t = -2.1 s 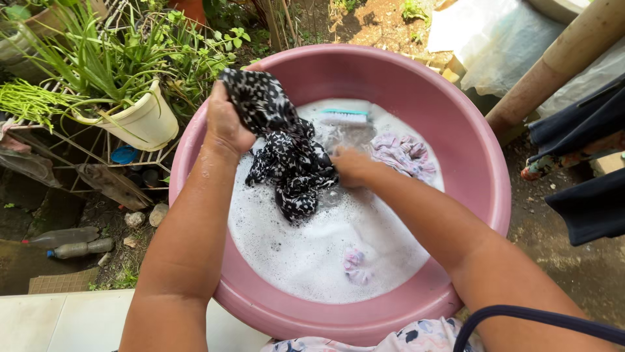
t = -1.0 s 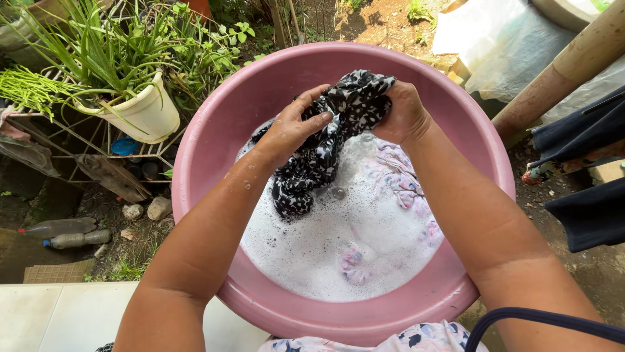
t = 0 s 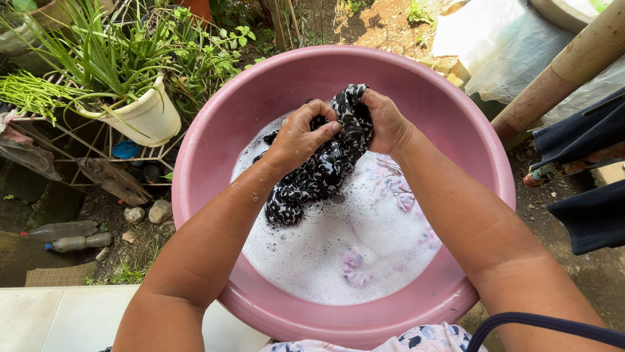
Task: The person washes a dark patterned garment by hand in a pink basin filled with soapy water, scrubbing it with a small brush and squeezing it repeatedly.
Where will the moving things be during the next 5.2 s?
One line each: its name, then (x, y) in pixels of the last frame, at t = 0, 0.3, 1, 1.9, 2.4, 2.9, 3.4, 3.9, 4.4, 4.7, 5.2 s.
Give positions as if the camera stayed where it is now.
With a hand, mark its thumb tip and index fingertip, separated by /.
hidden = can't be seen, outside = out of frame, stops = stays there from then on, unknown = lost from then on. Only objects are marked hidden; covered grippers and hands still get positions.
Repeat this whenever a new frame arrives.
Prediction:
black garment with white pattern: (320, 164) (321, 165) (309, 164) (313, 161) (315, 163) (310, 159) (306, 159) (304, 168) (305, 168) (304, 173) (310, 181)
left hand: (339, 128)/(332, 123) (334, 126)/(324, 124) (291, 90)/(289, 95) (298, 125)/(316, 130) (297, 136)/(310, 133) (262, 73)/(297, 67) (283, 112)/(286, 66) (274, 95)/(283, 106) (276, 92)/(285, 105) (299, 106)/(312, 110) (304, 125)/(300, 106)
right hand: (352, 90)/(341, 101) (352, 89)/(340, 102) (346, 108)/(351, 105) (357, 83)/(352, 78) (373, 77)/(366, 63) (355, 110)/(355, 107) (322, 122)/(319, 118) (333, 122)/(328, 119) (329, 122)/(327, 126) (314, 136)/(323, 114) (330, 112)/(322, 107)

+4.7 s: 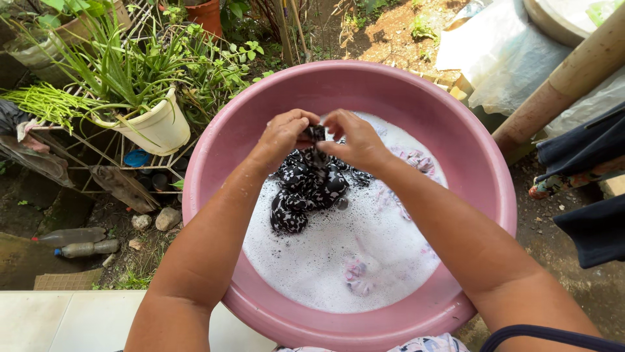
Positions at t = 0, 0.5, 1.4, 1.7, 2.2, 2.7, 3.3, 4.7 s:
black garment with white pattern: (309, 180) (314, 188) (303, 197) (313, 186) (317, 164) (307, 163) (306, 174) (298, 192)
teal scrub brush: (352, 125) (352, 125) (352, 125) (352, 125) (352, 125) (341, 135) (341, 139) (268, 108)
left hand: (304, 117)/(317, 121) (309, 135)/(305, 117) (316, 145)/(322, 146) (318, 130)/(322, 148) (288, 114)/(326, 121) (259, 107)/(306, 108) (262, 111)/(295, 111) (257, 107)/(289, 99)
right hand: (319, 146)/(326, 125) (334, 123)/(326, 118) (286, 160)/(280, 158) (326, 116)/(322, 122) (369, 99)/(361, 99) (349, 155)/(351, 136) (350, 151)/(352, 140) (264, 126)/(291, 97)

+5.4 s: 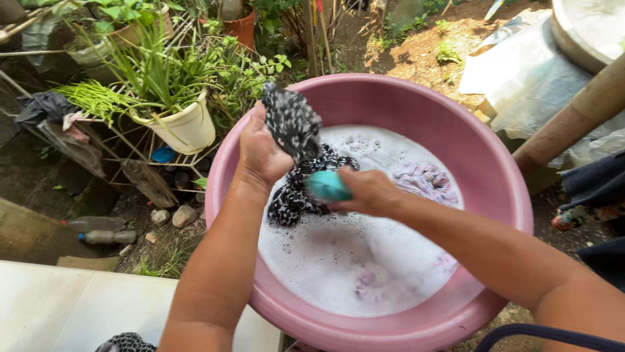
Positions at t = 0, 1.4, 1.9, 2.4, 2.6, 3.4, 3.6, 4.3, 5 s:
black garment with white pattern: (301, 164) (323, 186) (315, 177) (323, 179) (318, 180) (320, 183) (305, 188) (317, 178) (320, 183)
teal scrub brush: (329, 186) (313, 93) (366, 140) (387, 146) (370, 156) (332, 93) (304, 140) (348, 134) (312, 106)
left hand: (262, 98)/(294, 91) (293, 114)/(319, 110) (284, 123)/(304, 122) (306, 159)/(295, 164) (286, 143)/(285, 141) (293, 127)/(305, 112) (280, 127)/(289, 108) (274, 120)/(282, 102) (300, 118)/(283, 98)
right hand: (331, 203)/(346, 177) (303, 118)/(318, 80) (364, 157)/(367, 129) (385, 161)/(369, 152) (367, 165)/(366, 137) (319, 115)/(333, 96) (297, 162)/(313, 135) (338, 153)/(349, 137) (303, 140)/(312, 120)

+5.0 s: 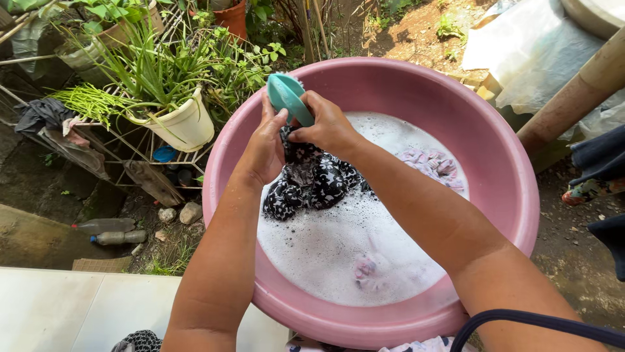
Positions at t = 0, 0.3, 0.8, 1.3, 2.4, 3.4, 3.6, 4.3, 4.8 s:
black garment with white pattern: (311, 176) (312, 175) (312, 179) (322, 174) (306, 174) (310, 171) (306, 186) (298, 176) (317, 181)
teal scrub brush: (289, 99) (296, 95) (289, 100) (304, 88) (320, 94) (322, 105) (286, 112) (296, 142) (312, 98)
left hand: (284, 111)/(268, 92) (293, 137)/(270, 92) (290, 147)/(272, 90) (321, 147)/(331, 107) (274, 121)/(279, 99) (278, 117)/(275, 88) (272, 99)/(285, 85) (250, 110)/(246, 81) (281, 99)/(305, 83)
right hand: (290, 134)/(298, 113) (296, 125)/(307, 109) (293, 130)/(301, 113) (315, 103)/(317, 96) (310, 114)/(319, 99) (315, 126)/(328, 111) (289, 134)/(299, 115) (299, 159)/(301, 139) (306, 129)/(320, 106)

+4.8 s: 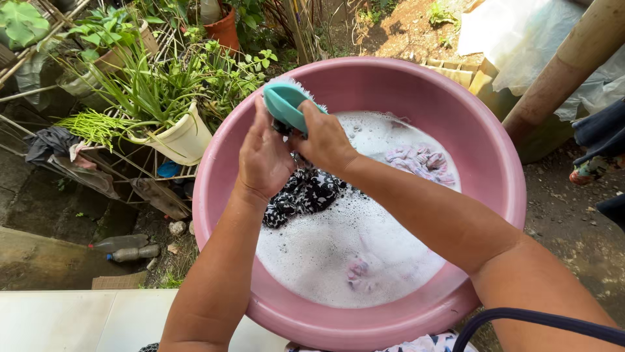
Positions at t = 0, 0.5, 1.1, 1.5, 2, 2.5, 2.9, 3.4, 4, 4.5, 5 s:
black garment with white pattern: (303, 188) (316, 176) (307, 180) (307, 178) (314, 183) (285, 191) (279, 191) (293, 184) (303, 183) (301, 188) (281, 190)
teal scrub brush: (290, 106) (300, 95) (305, 91) (319, 122) (347, 101) (294, 160) (288, 136) (321, 93) (303, 112) (310, 130) (303, 146)
left hand: (256, 111)/(281, 92) (300, 147)/(278, 121) (276, 135)/(278, 116) (268, 131)/(265, 105) (284, 136)/(277, 99) (217, 119)/(221, 108) (254, 123)/(249, 95) (283, 139)/(279, 98) (288, 145)/(278, 114) (279, 148)/(277, 121) (250, 135)/(247, 110)
right hand: (288, 137)/(299, 113) (304, 121)/(315, 107) (301, 114)/(306, 97) (317, 150)/(311, 132) (342, 121)/(358, 106) (299, 178)/(305, 160) (283, 134)/(291, 132) (300, 134)/(320, 110) (313, 136)/(313, 119) (317, 154)/(317, 138) (309, 160)/(299, 145)

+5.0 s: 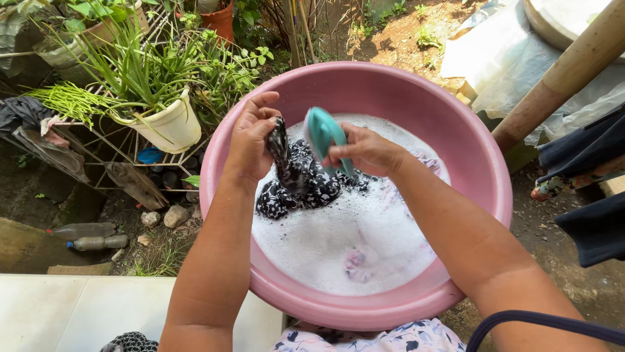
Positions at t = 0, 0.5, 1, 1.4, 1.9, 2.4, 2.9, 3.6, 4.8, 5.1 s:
black garment with white pattern: (299, 178) (305, 181) (306, 170) (323, 180) (333, 178) (309, 173) (293, 166) (312, 170) (328, 173) (323, 174)
teal scrub brush: (326, 138) (315, 124) (330, 124) (332, 112) (330, 111) (360, 147) (319, 139) (347, 88) (303, 74) (303, 78)
left hand: (275, 121)/(274, 97) (306, 128)/(310, 119) (281, 124)/(284, 112) (328, 156)/(303, 100) (345, 166)/(345, 113) (278, 113)/(294, 100) (251, 91)/(270, 76) (266, 100)/(287, 95) (332, 132)/(306, 82) (323, 134)/(314, 83)
right hand: (332, 152)/(320, 137) (312, 152)/(315, 134) (335, 132)/(329, 127) (334, 134)/(338, 119) (334, 136)/(339, 122) (359, 162)/(366, 152) (315, 156)/(319, 137) (335, 108)/(346, 100) (306, 98)/(311, 84) (307, 101)/(310, 85)

